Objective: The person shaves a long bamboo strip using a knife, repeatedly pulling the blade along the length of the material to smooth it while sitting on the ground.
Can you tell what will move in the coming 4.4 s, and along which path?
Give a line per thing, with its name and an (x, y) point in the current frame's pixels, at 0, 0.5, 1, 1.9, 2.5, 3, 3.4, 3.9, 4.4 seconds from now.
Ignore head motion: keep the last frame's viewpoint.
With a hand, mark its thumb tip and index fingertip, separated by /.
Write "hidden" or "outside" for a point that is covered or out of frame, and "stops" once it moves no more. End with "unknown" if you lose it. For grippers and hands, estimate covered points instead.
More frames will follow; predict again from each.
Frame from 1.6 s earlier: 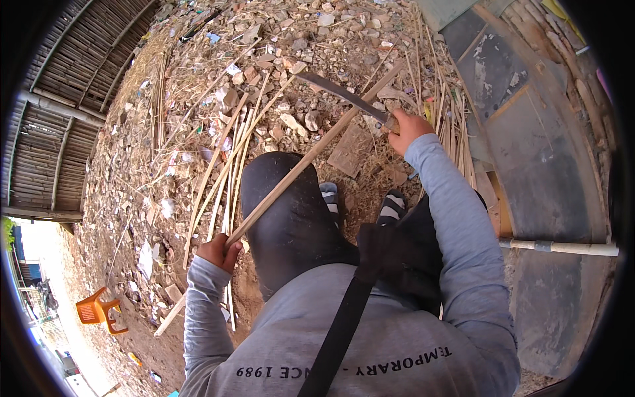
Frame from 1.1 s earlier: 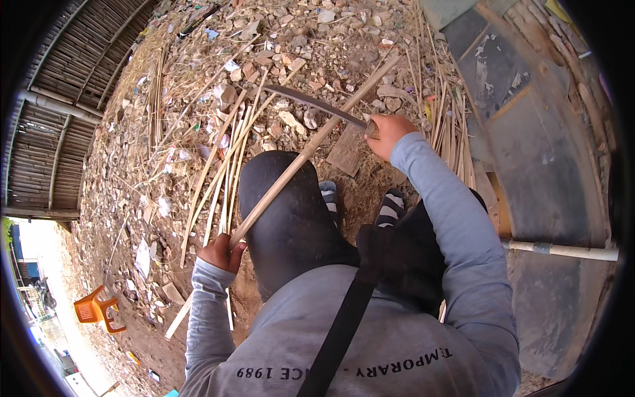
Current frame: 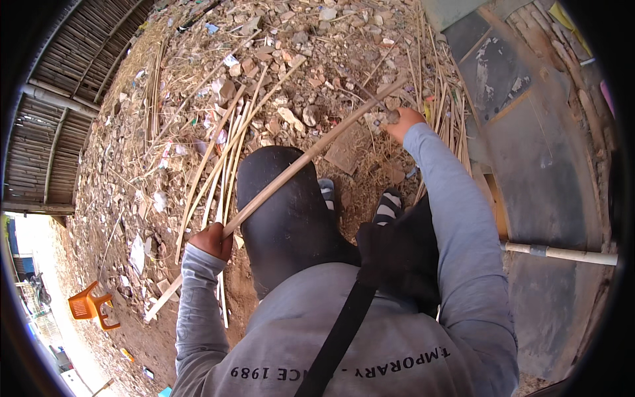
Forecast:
long bamboo strip: (280, 182) (279, 179) (280, 181) (282, 179) (267, 190) (269, 189) (279, 185) (280, 180) (270, 181)
long-bladed knife: (365, 93) (353, 87) (334, 113) (342, 121) (370, 88) (404, 76) (415, 73) (310, 138) (283, 142)
left hand: (228, 233)/(219, 237) (224, 236)/(216, 239) (223, 238)/(216, 240) (220, 242)/(212, 246) (205, 254)/(198, 260) (205, 257)/(198, 262) (223, 255)/(217, 259) (240, 252)/(230, 252) (244, 243)/(232, 244)
right hand: (387, 127)/(390, 118) (390, 126)/(391, 117) (394, 130)/(394, 118) (399, 133)/(399, 121) (404, 122)/(406, 114) (420, 116)/(426, 105) (410, 101)/(418, 95) (365, 152)/(366, 142) (336, 156)/(346, 148)

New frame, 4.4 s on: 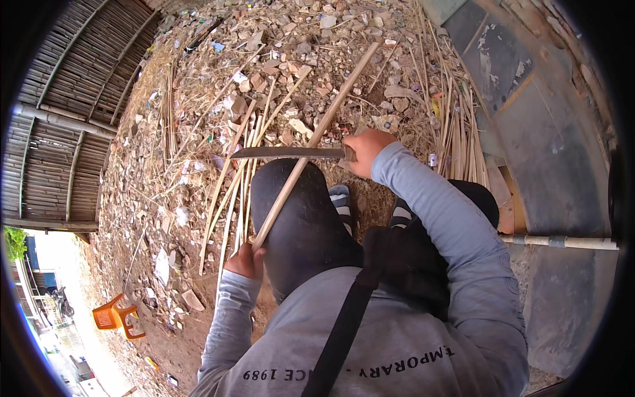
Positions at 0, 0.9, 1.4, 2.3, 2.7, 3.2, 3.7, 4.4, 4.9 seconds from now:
long bamboo strip: (286, 191) (289, 199) (290, 201) (295, 198) (294, 200) (298, 193) (298, 194) (305, 184) (308, 181)
long-bladed knife: (295, 152) (306, 139) (295, 150) (331, 114) (337, 112) (319, 129) (319, 138) (345, 106) (337, 130)
right hand: (346, 162)/(355, 154) (359, 158)/(363, 150) (354, 159)/(353, 149) (378, 141)/(378, 123) (378, 141)/(378, 132) (376, 146)/(377, 135) (377, 146)/(378, 135) (394, 130)/(390, 119) (394, 131)/(394, 121)

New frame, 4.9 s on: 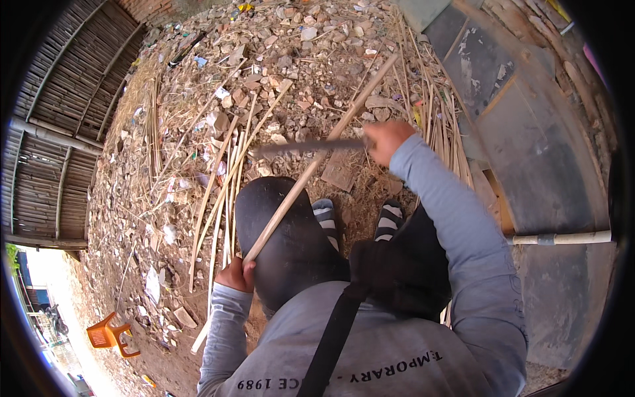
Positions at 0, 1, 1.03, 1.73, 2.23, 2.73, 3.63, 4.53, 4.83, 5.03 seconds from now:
long bamboo strip: (290, 198) (282, 209) (282, 208) (285, 206) (285, 206) (283, 209) (281, 211) (284, 212) (283, 209) (281, 205)
long-bladed knife: (316, 146) (344, 111) (362, 100) (354, 93) (349, 110) (352, 109) (323, 129) (329, 127) (317, 125) (316, 135)
left hand: (251, 261)/(240, 271) (239, 272)/(232, 270) (239, 271)/(232, 270) (240, 270)/(235, 270) (239, 270)/(232, 270) (238, 270)/(231, 270) (233, 275)/(232, 270) (239, 271)/(232, 261) (245, 272)/(239, 273) (244, 273)/(237, 268)
right hand: (373, 145)/(373, 134) (388, 138)/(388, 126) (394, 132)/(396, 120) (393, 127)/(394, 116) (397, 136)/(395, 124) (400, 134)/(399, 121) (374, 148)/(373, 135) (378, 153)/(378, 141) (372, 145)/(371, 130) (371, 150)/(370, 135)

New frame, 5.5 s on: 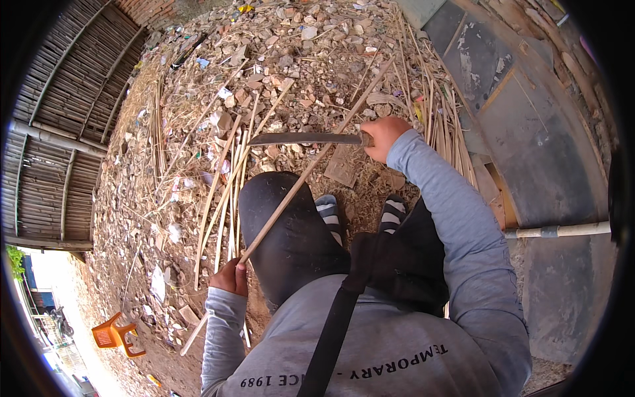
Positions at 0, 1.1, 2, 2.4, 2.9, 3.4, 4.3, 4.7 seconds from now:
long bamboo strip: (285, 201) (281, 207) (287, 199) (286, 197) (277, 208) (273, 213) (272, 210) (276, 207)
long-bladed knife: (312, 138) (345, 101) (332, 112) (334, 110) (344, 105) (376, 87) (401, 77) (357, 84)
left hand: (243, 263)/(240, 262) (243, 254)/(238, 263) (238, 257)/(233, 267) (234, 259)/(234, 266) (220, 271)/(221, 278) (214, 271)/(215, 278) (214, 274)/(215, 280) (228, 268)/(229, 276)
right hand: (369, 148)/(369, 135) (383, 137)/(385, 125) (388, 132)/(386, 115) (388, 128)/(386, 115) (391, 127)/(390, 116) (409, 118)/(412, 110) (420, 112)/(425, 102) (397, 121)/(400, 107)

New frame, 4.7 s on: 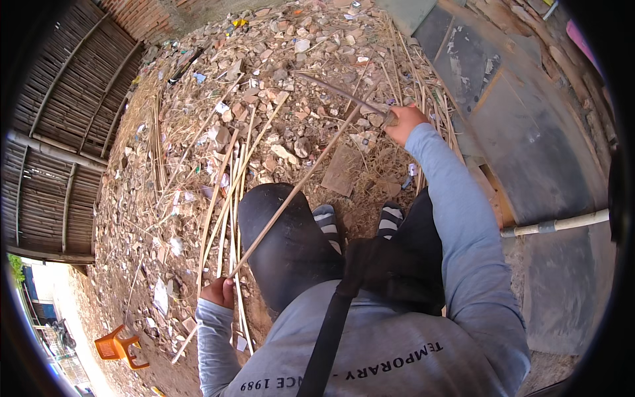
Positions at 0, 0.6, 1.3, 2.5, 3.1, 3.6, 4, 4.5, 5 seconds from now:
long bamboo strip: (275, 217) (276, 221) (277, 220) (277, 220) (276, 218) (285, 215) (282, 218) (289, 208) (285, 209)
long-bladed knife: (348, 95) (308, 139) (308, 136) (314, 135) (319, 133) (354, 108) (369, 99) (352, 110) (352, 115)
left hand: (230, 278)/(231, 285) (244, 272)/(240, 283) (245, 269)/(240, 280) (238, 271)/(234, 281) (235, 272)/(231, 281) (237, 268)/(231, 278) stops
right hand: (389, 129)/(391, 115) (351, 164)/(352, 153) (352, 160)/(352, 148) (366, 151)/(365, 140) (377, 145)/(375, 132) (396, 137)/(394, 120) (406, 129)/(405, 116) (400, 132)/(401, 121) (401, 138)/(398, 123)

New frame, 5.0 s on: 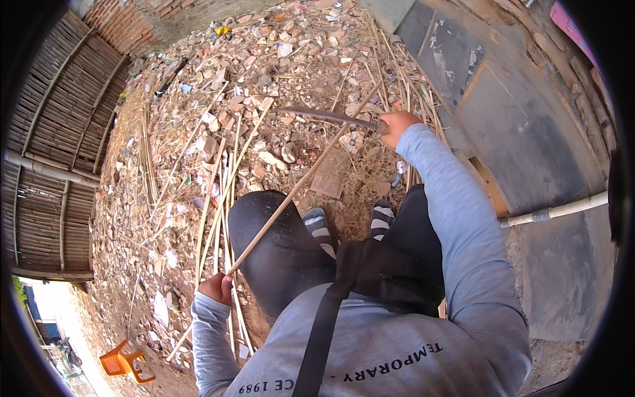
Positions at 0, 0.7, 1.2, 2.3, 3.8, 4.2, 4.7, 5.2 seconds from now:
long bamboo strip: (275, 215) (273, 222) (278, 213) (291, 212) (287, 192) (285, 191) (286, 189) (291, 186)
long-bladed knife: (336, 117) (347, 113) (365, 106) (332, 79) (297, 143) (304, 139) (289, 159) (314, 87)
left hand: (228, 275)/(227, 284) (226, 279)/(222, 289) (227, 278)/(224, 288) (247, 286)/(239, 280) (240, 285)/(235, 294) (238, 284)/(232, 295) stops
right hand: (388, 137)/(384, 122) (395, 134)/(392, 119) (399, 128)/(401, 118) (351, 130)/(347, 125) (344, 160)/(347, 146) (354, 151)/(354, 142) (345, 163)/(344, 151) (332, 149)/(328, 137)

